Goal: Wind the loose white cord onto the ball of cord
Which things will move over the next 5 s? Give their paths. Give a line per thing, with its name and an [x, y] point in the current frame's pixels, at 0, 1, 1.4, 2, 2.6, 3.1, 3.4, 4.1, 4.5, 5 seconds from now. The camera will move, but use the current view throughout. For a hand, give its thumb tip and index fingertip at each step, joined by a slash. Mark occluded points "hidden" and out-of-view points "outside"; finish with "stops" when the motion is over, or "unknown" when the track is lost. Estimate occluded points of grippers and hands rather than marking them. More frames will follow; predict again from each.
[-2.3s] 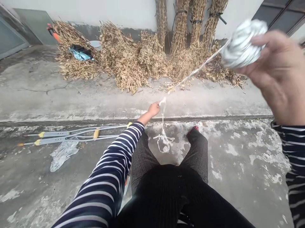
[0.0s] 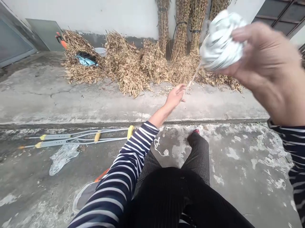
ball of white cord: [222, 42] [203, 66] [266, 35] [275, 35] [255, 34] [203, 87] [206, 83] [222, 66] [190, 89] [190, 94]
loose white cord: [188, 87] [193, 93] [167, 127] [201, 128] [190, 117] [183, 124] [189, 114] [168, 125] [186, 122] [172, 126]
left hand: [185, 91]/[186, 86] [199, 94]/[200, 91] [170, 128]/[165, 132] [196, 126]/[195, 131] [189, 119]/[188, 121] [183, 99]/[183, 91] [193, 100]/[192, 102] [168, 127]/[168, 129] [193, 101]/[191, 93] [178, 104]/[180, 104]
right hand: [230, 39]/[229, 24] [204, 63]/[206, 62] [270, 39]/[277, 26] [279, 33]/[282, 24] [259, 39]/[267, 26] [204, 82]/[203, 82] [208, 80]/[203, 76] [226, 65]/[224, 58] [192, 88]/[191, 81] [194, 94]/[189, 87]

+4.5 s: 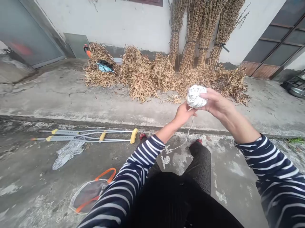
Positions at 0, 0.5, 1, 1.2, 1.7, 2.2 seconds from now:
ball of white cord: [196, 97] [196, 101] [209, 96] [207, 99] [196, 100] [204, 101]
loose white cord: [190, 128] [176, 131] [176, 137] [175, 137] [176, 137] [172, 137]
left hand: [197, 109]/[196, 101] [184, 110]/[186, 110] [182, 128]/[182, 129] [180, 133]/[178, 137] [192, 113]/[190, 106] [181, 133]/[178, 135]
right hand: [198, 96]/[197, 90] [199, 101]/[195, 96] [208, 99]/[215, 89] [206, 100]/[212, 94] [193, 104]/[202, 92] [198, 104]/[209, 94]

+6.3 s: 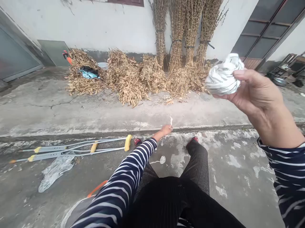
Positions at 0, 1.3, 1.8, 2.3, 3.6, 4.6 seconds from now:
ball of white cord: [224, 76] [190, 118] [191, 130] [185, 134] [197, 122] [192, 129]
loose white cord: hidden [174, 143] [177, 148] [167, 132] [170, 144] [166, 143]
right hand: [226, 75]/[226, 69] [192, 119]/[191, 110] [193, 129]/[189, 120] [186, 141]/[184, 125] [199, 121]/[195, 118] [196, 131]/[186, 119]

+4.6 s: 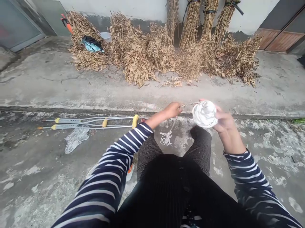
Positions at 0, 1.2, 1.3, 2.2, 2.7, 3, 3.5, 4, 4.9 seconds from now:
ball of white cord: [205, 114] hidden hidden [235, 96] [200, 112] [197, 121] [192, 126] [201, 107] [192, 109]
loose white cord: [173, 125] [182, 87] [193, 96] [178, 131] [177, 131] [171, 118] [172, 122] [180, 133] [182, 130]
left hand: [185, 112]/[184, 111] [179, 92]/[181, 96] [186, 99]/[187, 103] [179, 121]/[178, 121] [191, 115]/[191, 115] [179, 98]/[177, 103] [183, 109]/[179, 112] [189, 123]/[186, 126] [187, 116]/[185, 119]

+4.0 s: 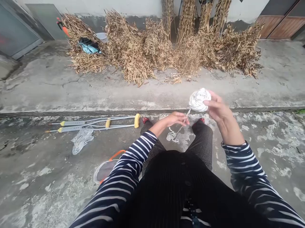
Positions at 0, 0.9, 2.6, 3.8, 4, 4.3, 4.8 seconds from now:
ball of white cord: [200, 101] [191, 103] [300, 16] [289, 35] [279, 43] [255, 49] [213, 63]
loose white cord: [181, 128] [183, 125] hidden [183, 93] [180, 104] [177, 121] [184, 118]
left hand: [189, 117]/[187, 121] [187, 111]/[186, 114] unknown
right hand: [200, 104]/[200, 91] [191, 106]/[193, 92] [295, 35]/outside [291, 50]/[303, 13] [284, 55]/[294, 20] [265, 49]/[257, 32] [208, 67]/[214, 46]

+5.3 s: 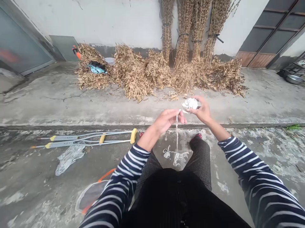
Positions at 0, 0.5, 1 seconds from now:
ball of white cord: [190, 104] [183, 120] [189, 113]
loose white cord: [177, 130] [169, 126] [170, 139]
left hand: [182, 112]/[183, 119] [182, 99]/[181, 104] [184, 110]/[181, 114]
right hand: [186, 109]/[191, 99] [186, 119]/[183, 113] [192, 114]/[186, 101]

